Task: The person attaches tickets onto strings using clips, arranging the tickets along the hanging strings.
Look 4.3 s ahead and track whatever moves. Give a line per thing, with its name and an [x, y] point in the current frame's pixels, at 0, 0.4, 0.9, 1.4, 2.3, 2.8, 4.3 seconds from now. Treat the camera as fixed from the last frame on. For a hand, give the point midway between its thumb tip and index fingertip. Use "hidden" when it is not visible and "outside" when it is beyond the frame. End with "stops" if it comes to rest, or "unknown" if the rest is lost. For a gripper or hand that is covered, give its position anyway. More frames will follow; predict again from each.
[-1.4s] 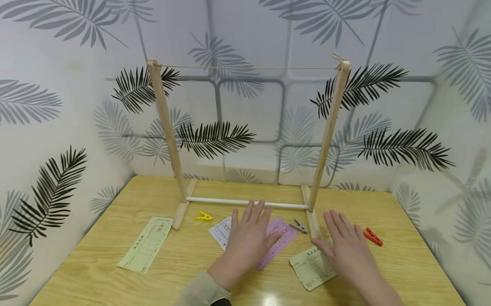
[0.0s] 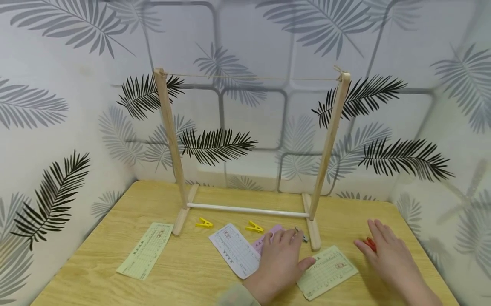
pale green ticket: [327, 273] [327, 273] [326, 273] [327, 272] [325, 275] [323, 274] [309, 250]
left hand: [304, 237] [309, 244] [312, 250] [309, 259] [307, 261] [305, 256] [292, 234]
right hand: [354, 223] [359, 224] [360, 227] [362, 229] [362, 240] [361, 246] [362, 232]

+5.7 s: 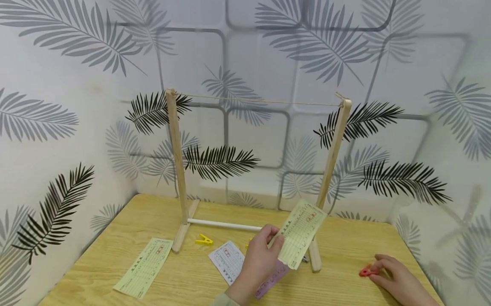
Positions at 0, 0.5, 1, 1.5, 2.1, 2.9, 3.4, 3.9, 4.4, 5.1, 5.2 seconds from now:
pale green ticket: [299, 234] [293, 227] [292, 224] [290, 219] [288, 208] [288, 191] [289, 185] [285, 179] [287, 176] [292, 166] [294, 164]
red clip: [367, 272] [369, 272] [369, 273] [370, 274] [374, 247] [373, 184] [377, 136] [359, 104] [343, 94] [334, 96] [334, 95]
left hand: [282, 229] [277, 224] [277, 221] [276, 219] [274, 208] [275, 195] [276, 190] [274, 184] [274, 182] [280, 172] [281, 170]
right hand: [360, 263] [361, 258] [361, 261] [365, 264] [370, 237] [371, 180] [373, 133] [356, 101] [339, 91] [329, 91] [329, 91]

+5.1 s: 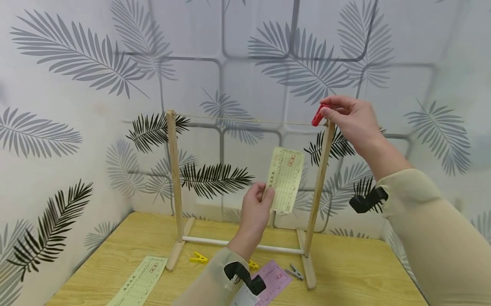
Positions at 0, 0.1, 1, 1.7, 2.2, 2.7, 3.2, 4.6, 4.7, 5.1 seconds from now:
pale green ticket: [285, 180] [286, 178] [297, 168] [304, 165] [301, 164] [303, 164] [302, 164] [305, 162] stops
red clip: [319, 115] [319, 114] [317, 119] [314, 124] [311, 125] stops
left hand: [273, 185] [274, 184] [283, 175] [289, 173] stops
right hand: [315, 111] [315, 111] [312, 114] [308, 119] [305, 119] [305, 117] [306, 118] [303, 120] [303, 120] [307, 116]

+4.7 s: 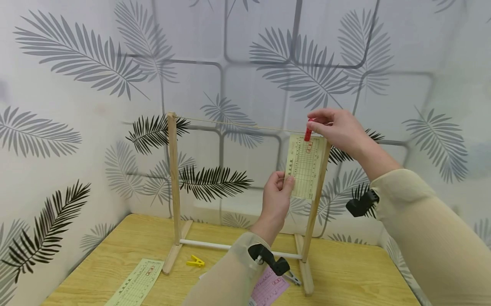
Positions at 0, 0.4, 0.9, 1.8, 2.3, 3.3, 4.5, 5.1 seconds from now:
left hand: [291, 175] [290, 175] [284, 177] [266, 202] [258, 217] [255, 252] [255, 268] [256, 276]
right hand: [303, 124] [307, 121] [318, 123] [329, 173] [319, 209] [300, 235] [291, 254] [294, 257]

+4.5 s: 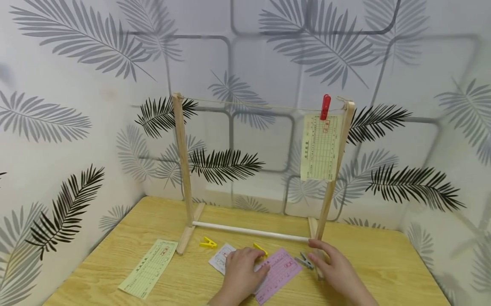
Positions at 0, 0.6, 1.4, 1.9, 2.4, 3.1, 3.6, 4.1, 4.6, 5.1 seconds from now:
pink ticket: [276, 275] [276, 274] [276, 275] [276, 274] [276, 271] [272, 267] [272, 266] [272, 266] [291, 289] [288, 289]
left hand: [266, 252] [267, 260] [269, 263] [269, 265] [269, 259] [266, 259] [266, 260] [267, 259] [269, 259] [272, 272]
right hand: [304, 239] [306, 242] [305, 244] [306, 245] [304, 245] [303, 245] [303, 246] [301, 249] [300, 253] [299, 254]

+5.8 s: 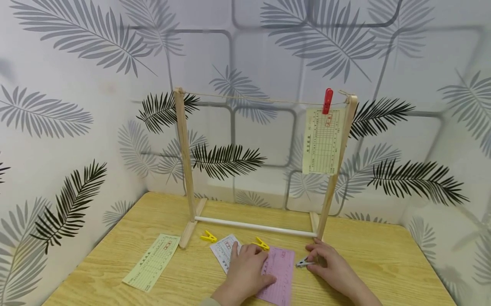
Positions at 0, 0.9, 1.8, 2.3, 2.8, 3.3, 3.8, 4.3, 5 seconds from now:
pink ticket: [277, 276] [275, 263] [267, 248] [264, 242] [265, 234] [263, 217] [262, 205] [260, 196] [261, 186]
gray clip: [305, 263] [306, 260] [307, 254] [310, 248] [314, 239] [319, 230] [327, 211] [330, 186] [329, 144]
left hand: [272, 258] [266, 243] [258, 236] [256, 230] [256, 221] [254, 208] [253, 197] [251, 189] [253, 181]
right hand: [304, 255] [304, 251] [304, 245] [307, 239] [312, 229] [317, 220] [325, 203] [329, 182] [327, 142]

